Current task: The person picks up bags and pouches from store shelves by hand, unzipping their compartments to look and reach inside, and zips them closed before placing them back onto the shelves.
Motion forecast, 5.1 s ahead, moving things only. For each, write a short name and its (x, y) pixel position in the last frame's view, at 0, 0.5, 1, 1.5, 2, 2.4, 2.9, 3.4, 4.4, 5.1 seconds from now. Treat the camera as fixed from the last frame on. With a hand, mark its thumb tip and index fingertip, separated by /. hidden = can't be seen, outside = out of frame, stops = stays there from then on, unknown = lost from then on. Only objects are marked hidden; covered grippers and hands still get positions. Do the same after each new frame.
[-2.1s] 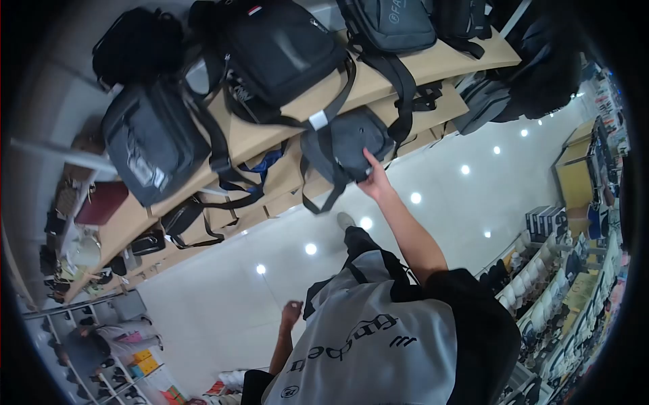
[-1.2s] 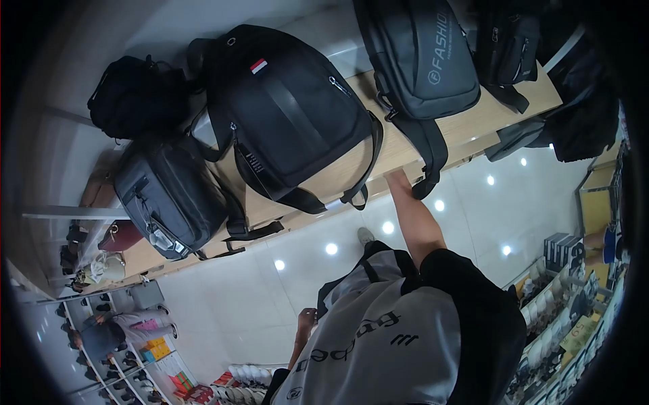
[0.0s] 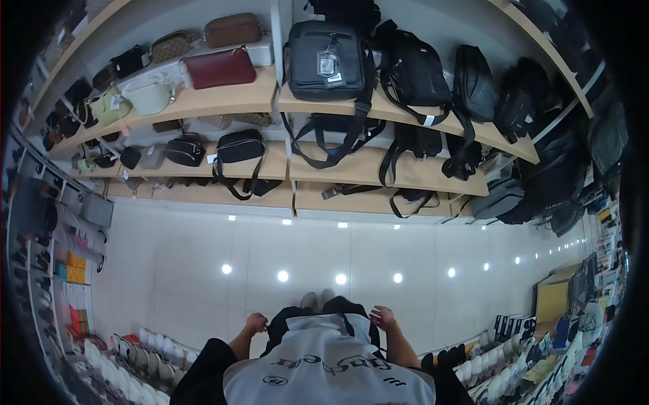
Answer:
black zippered clutch pouch: (128, 61) (128, 61) (128, 61) (128, 61) (128, 61) (128, 61) (126, 63) (102, 56) (82, 190) (92, 190)
left hand: (266, 320)/(267, 322) (256, 338)/(253, 338) (219, 335)/(222, 338) (187, 326)/(190, 328) (170, 298)/(172, 300) (149, 242)/(152, 246) (133, 225)/(137, 228) (124, 202)/(125, 203) (77, 192)/(83, 175) (97, 195)/(97, 182)
right hand: (376, 305)/(373, 306) (353, 332)/(353, 331) (341, 328)/(343, 328) (261, 289)/(265, 290) (201, 194)/(201, 197) (109, 81)/(109, 77) (129, 63)/(130, 48) (106, 54)/(103, 48) (90, 180)/(93, 180) (77, 197)/(79, 204)

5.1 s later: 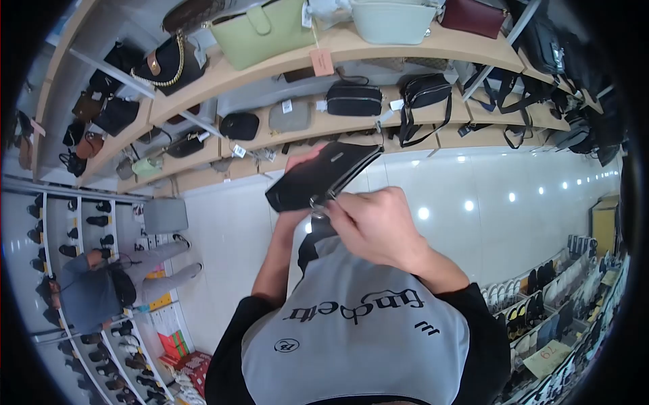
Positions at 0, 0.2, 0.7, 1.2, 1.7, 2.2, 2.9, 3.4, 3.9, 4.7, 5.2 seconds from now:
black zippered clutch pouch: (322, 176) (315, 186) (326, 165) (326, 165) (322, 170) (325, 174) (324, 180) (325, 184) (315, 170) (327, 183) (329, 196)
left hand: (331, 183)/(319, 157) (330, 199)/(326, 171) (317, 175)/(313, 142) (305, 181)/(291, 132) (310, 184)/(289, 135) (311, 187)/(291, 140) (285, 166)/(313, 155) (287, 168)/(319, 160) (280, 159)/(298, 152) (297, 167)/(293, 146) (325, 159)/(332, 172)
right hand: (338, 203)/(355, 213) (344, 173)/(352, 165) (334, 189)/(344, 145) (365, 163)/(365, 153) (333, 185)/(343, 161) (349, 176)/(350, 159) (336, 189)/(335, 168) (340, 164)/(338, 150) (346, 177)/(341, 171) (342, 166)/(344, 160) (352, 192)/(350, 183)

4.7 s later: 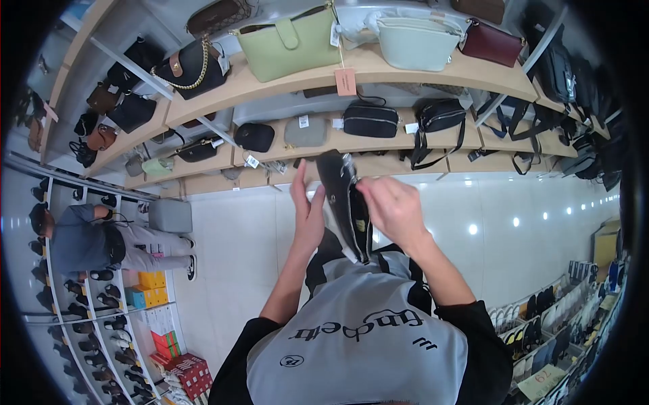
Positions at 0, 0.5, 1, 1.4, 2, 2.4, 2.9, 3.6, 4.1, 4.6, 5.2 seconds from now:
black zippered clutch pouch: (346, 206) (345, 218) (328, 214) (342, 218) (358, 105) outside outside stops
left hand: (316, 186)/(312, 165) (345, 181)/(349, 194) (277, 166)/(292, 182) (292, 183)/(306, 193) (283, 173)/(297, 179) (259, 174)/(265, 178) (265, 242)/(268, 245) (270, 212)/(272, 213) (267, 232)/(270, 234) (272, 220)/(275, 223) (307, 240)/(307, 243)
right hand: (362, 190)/(365, 185) (369, 216)/(367, 207) (373, 249)/(375, 236) (361, 255)/(374, 213) (404, 98)/(422, 70) outside outside outside outside (397, 191)/(400, 190) (432, 296)/(430, 297)

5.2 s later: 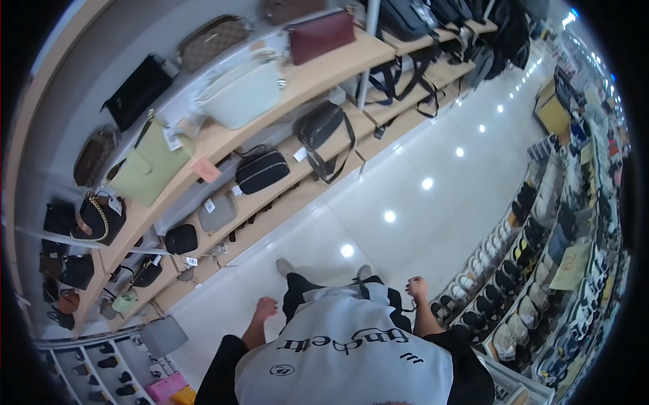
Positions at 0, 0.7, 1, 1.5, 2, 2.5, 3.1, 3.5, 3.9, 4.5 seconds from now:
beige patterned pouch with gold zippers: hidden (310, 95) hidden hidden hidden hidden (385, 160) (423, 169) (436, 176) (416, 179)
left hand: (273, 301)/(275, 303) (328, 272)/(327, 274) (337, 227)/(337, 230) (354, 237)/(355, 237) (402, 275)/(401, 273) (353, 235)/(356, 234) (379, 145)/(379, 144) (443, 141)/(425, 137) (470, 147)/(447, 143) (438, 151)/(445, 146)
right hand: (411, 279)/(410, 280) (440, 286)/(437, 286) (451, 258)/(449, 259) (371, 126)/(367, 117) (332, 101)/(324, 93) (345, 106)/(336, 96) (411, 149)/(411, 139) (461, 120)/(447, 106) (485, 122)/(479, 116) (492, 162)/(486, 141)

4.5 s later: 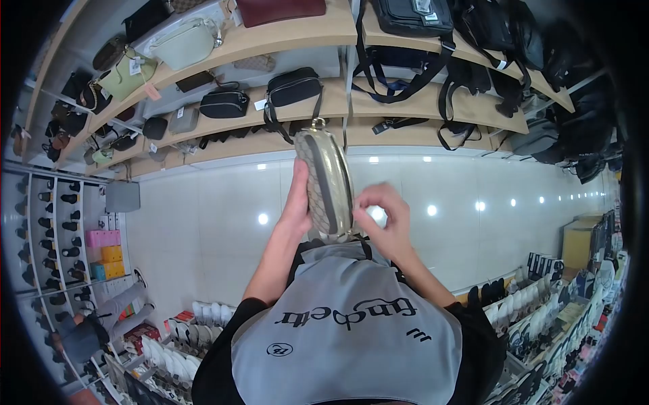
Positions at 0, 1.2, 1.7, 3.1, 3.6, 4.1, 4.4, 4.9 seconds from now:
beige patterned pouch with gold zippers: (326, 183) (336, 184) (346, 192) (324, 196) (340, 205) stops
left hand: (293, 160)/(330, 164) (327, 185)/(316, 141) (338, 198)/(326, 148) (327, 202)/(299, 153) (340, 225)/(321, 160) (344, 228)/(327, 163) (345, 230)/(326, 166) (345, 230)/(330, 168)
right hand: (349, 218)/(357, 188) (345, 205)/(359, 155) (369, 182)/(373, 159) (358, 183)/(360, 173) (363, 174)/(358, 159) (363, 180)/(359, 166) (365, 178)/(358, 167) (359, 181)/(355, 173)

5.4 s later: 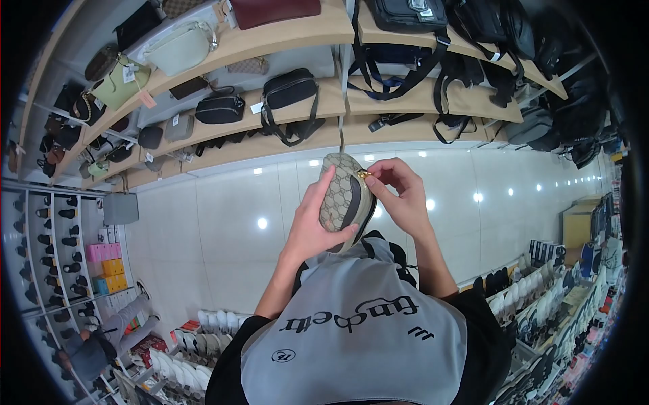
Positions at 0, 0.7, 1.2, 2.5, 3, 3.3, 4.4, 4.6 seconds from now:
beige patterned pouch with gold zippers: (346, 202) (338, 197) (329, 201) (337, 189) (348, 187) (346, 183) (357, 183) (361, 185)
left hand: (354, 227)/(331, 167) (348, 221)/(327, 164) (338, 206)/(311, 163) (347, 202)/(317, 154) (329, 203)/(316, 156) (327, 188)/(326, 157) (335, 187)/(339, 166) (345, 190)/(344, 167)
right hand: (370, 183)/(371, 172) (368, 182)/(369, 169) (356, 219)/(352, 211) (349, 209)/(359, 184) (370, 184)/(374, 163) (347, 194)/(370, 156) (345, 192)/(378, 157) (349, 184)/(381, 154)

